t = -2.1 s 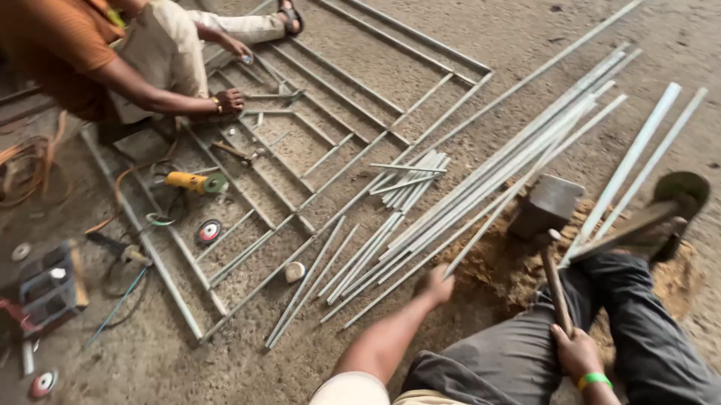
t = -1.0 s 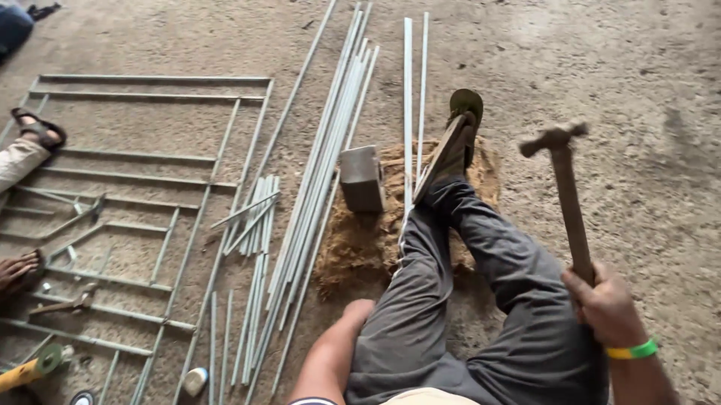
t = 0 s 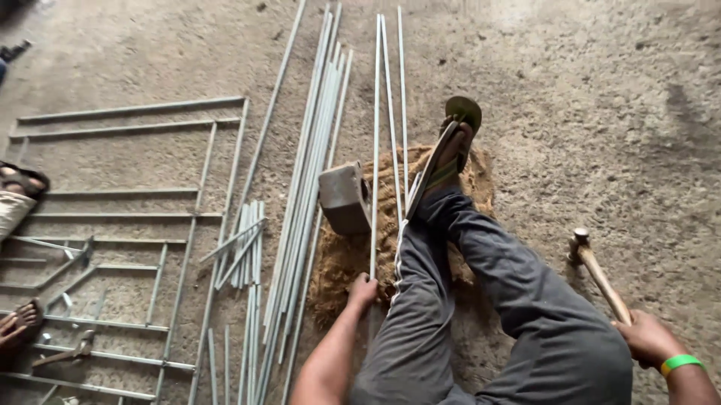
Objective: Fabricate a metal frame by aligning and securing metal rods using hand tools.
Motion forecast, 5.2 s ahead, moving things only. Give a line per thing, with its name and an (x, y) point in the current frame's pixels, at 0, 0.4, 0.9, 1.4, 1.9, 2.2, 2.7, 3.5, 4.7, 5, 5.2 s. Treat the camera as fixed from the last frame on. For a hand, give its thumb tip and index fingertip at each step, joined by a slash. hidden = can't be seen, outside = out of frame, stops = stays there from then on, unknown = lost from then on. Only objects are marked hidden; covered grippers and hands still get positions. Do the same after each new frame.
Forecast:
ball-peen hammer with wooden handle: (602, 281) (586, 267) (583, 283) (577, 287) (609, 246) (509, 282) (454, 287) (355, 242) (388, 289) stops
long square metal rod: (375, 191) (370, 211) (340, 191) (312, 281) (326, 273) (330, 279) (325, 338) (316, 361) (315, 343) (314, 347) (311, 354)
left hand: (382, 280)/(379, 281) (383, 277)/(378, 278) (346, 231)/(344, 237) (320, 395)/(312, 387) (341, 342)/(342, 350) (332, 335)/(343, 356) outside outside outside outside outside
right hand: (609, 322)/(621, 330) (591, 313)/(595, 319) (643, 324)/(644, 333) (613, 274)/(616, 284) (550, 285)/(549, 302) (486, 317)/(489, 329) (454, 327)/(458, 329) (373, 266)/(381, 259) (391, 316)/(401, 320) (392, 316)/(405, 319) (395, 318)/(409, 321)

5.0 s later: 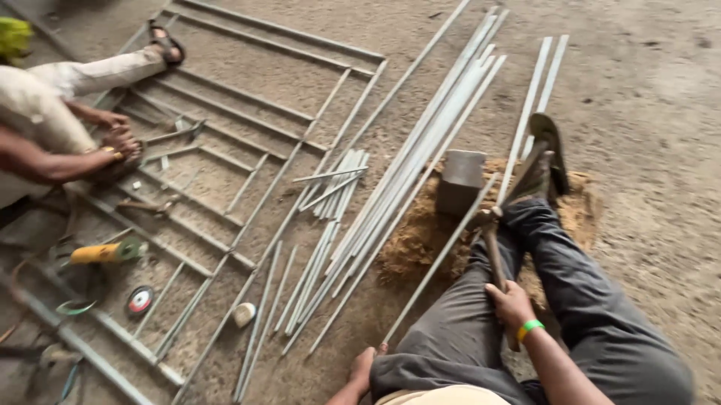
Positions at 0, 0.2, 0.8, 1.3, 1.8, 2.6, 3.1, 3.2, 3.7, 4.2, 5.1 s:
ball-peen hammer with wooden handle: (496, 261) (498, 260) (496, 261) (497, 261) (500, 262) (501, 260) (504, 259) (504, 258) (504, 254) (506, 256) (511, 261)
long square metal rod: (438, 261) (443, 260) (440, 241) (437, 247) (438, 246) (436, 246) (438, 247) (438, 247) (439, 243) (437, 247) (443, 249)
left hand: (387, 344)/(376, 362) (387, 342)/(376, 359) (398, 333)/(388, 341) (378, 358)/(376, 364) (374, 351)/(378, 362) (382, 359)/(378, 362) (388, 358)/(379, 360) (388, 358)/(381, 359) (387, 355)/(383, 357) (393, 357)/(386, 358) (388, 358)/(378, 356)
right hand: (487, 284)/(496, 293) (489, 287)/(500, 297) (488, 285)/(497, 295) (488, 284)/(497, 294) (491, 284)/(501, 294) (493, 282)/(503, 292) (498, 284)/(506, 294) (498, 282)/(505, 291) (499, 279)/(507, 289) (502, 281)/(509, 292) (503, 283)/(511, 294)

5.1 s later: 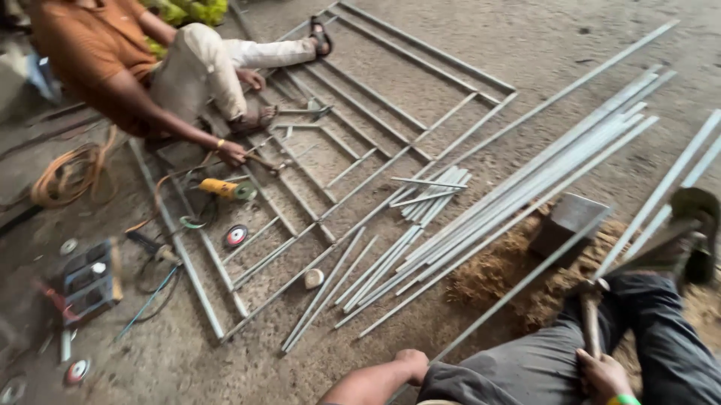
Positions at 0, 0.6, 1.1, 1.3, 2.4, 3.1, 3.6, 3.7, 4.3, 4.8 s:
ball-peen hammer with wooden handle: (591, 326) (583, 327) (588, 328) (603, 329) (641, 186) (683, 213) (650, 209) (680, 198) (584, 310) (580, 316)
long square metal rod: (516, 289) (508, 291) (510, 292) (510, 293) (478, 309) (482, 312) (482, 315) (481, 314) (494, 295) (509, 286)
right hand: (575, 347)/(582, 361) (568, 345)/(574, 358) (568, 351)/(575, 365) (582, 351)/(587, 367) (614, 243)/(632, 244) (634, 262)/(654, 258) (631, 272)/(649, 264) (633, 260)/(655, 256) (585, 353)/(596, 352) (588, 352)/(597, 357)

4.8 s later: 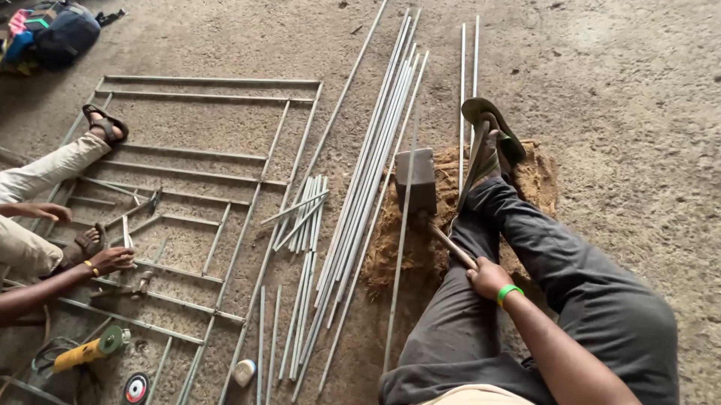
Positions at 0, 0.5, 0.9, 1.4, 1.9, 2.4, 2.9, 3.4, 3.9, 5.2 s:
ball-peen hammer with wooden handle: (451, 245) (453, 248) (457, 248) (459, 249) (468, 257) (463, 259) (469, 232) (455, 143) (437, 143) (448, 212)
long square metal rod: (400, 250) (399, 219) (396, 208) (403, 206) (447, 177) (453, 160) (403, 204) (404, 187) (396, 190) (416, 185)
left hand: (396, 353)/(393, 356) (390, 323)/(382, 325) (389, 281)/(382, 271) (395, 273)/(394, 261) (435, 170)/(456, 192) (415, 141)/(459, 157) (400, 270)/(395, 247) (389, 302)/(379, 280) (380, 323)/(371, 300) (400, 163)/(424, 171)
right hand: (468, 269)/(477, 268) (468, 272)/(476, 271) (472, 274)/(480, 272) (473, 274)/(480, 271) (477, 276)/(485, 274) (473, 280)/(477, 267) (475, 266)/(479, 265) (452, 192)/(461, 183) (437, 199)/(449, 190) (452, 241)/(464, 235)

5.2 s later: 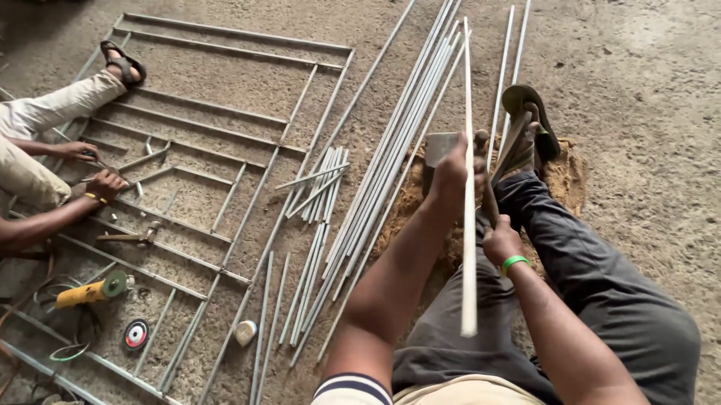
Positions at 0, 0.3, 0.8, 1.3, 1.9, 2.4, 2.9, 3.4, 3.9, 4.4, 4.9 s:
ball-peen hammer with wooden handle: (489, 197) (488, 204) (488, 193) (493, 176) (470, 163) (473, 156) (465, 186) (437, 249) (443, 265) (443, 265) (443, 253)
long square metal rod: (470, 163) (488, 142) (469, 167) (419, 197) (429, 208) (424, 207) (423, 199) (430, 165) (430, 178) stops
left hand: (458, 137)/(479, 149) (456, 96)/(490, 114) (473, 132)/(479, 149) (399, 271)/(398, 282) (379, 351)/(372, 380) (373, 362)/(366, 389) (378, 349)/(376, 370) (392, 316)/(384, 315) (392, 325)/(385, 322) stops
right hand: (487, 227)/(500, 223) (489, 230)/(498, 229) (488, 228)/(500, 224) (497, 217)/(502, 214) (487, 203)/(492, 202) (487, 198)/(491, 197) (477, 224)/(485, 222) (458, 259)/(470, 264) (461, 225)/(460, 208) (451, 188)/(447, 168) (463, 266)/(467, 255)

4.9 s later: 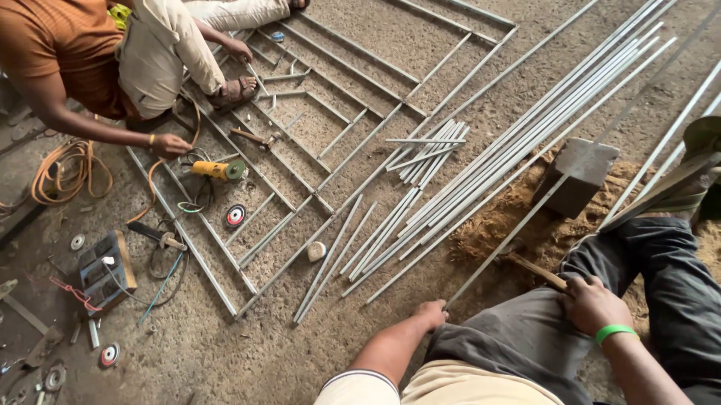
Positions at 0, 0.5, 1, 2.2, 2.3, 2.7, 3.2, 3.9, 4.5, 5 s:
ball-peen hammer with wooden handle: (543, 273) (545, 277) (546, 278) (545, 276) (545, 276) (545, 274) (543, 275) (556, 290) (587, 299) outside
long square metal rod: (552, 191) (554, 193) (552, 196) (552, 192) (552, 192) (549, 196) (531, 205) (601, 181) (671, 169) (702, 154)
left hand: (448, 315)/(443, 311) (448, 318)/(444, 311) (446, 319)/(443, 312) (434, 198)/(427, 190) (451, 247)/(442, 238) (430, 332)/(421, 328) (421, 300)/(418, 302) (554, 249)/(545, 250) (647, 145)/(687, 187) (704, 135)/outside
right hand: (559, 296)/(568, 288) (560, 296)/(569, 290) (560, 297)/(569, 290) (561, 296)/(571, 292) (561, 297)/(571, 293) (559, 296)/(569, 290) (561, 296)/(570, 288) (566, 301)/(579, 295) (585, 322)/(594, 317) (652, 370)/(662, 357)

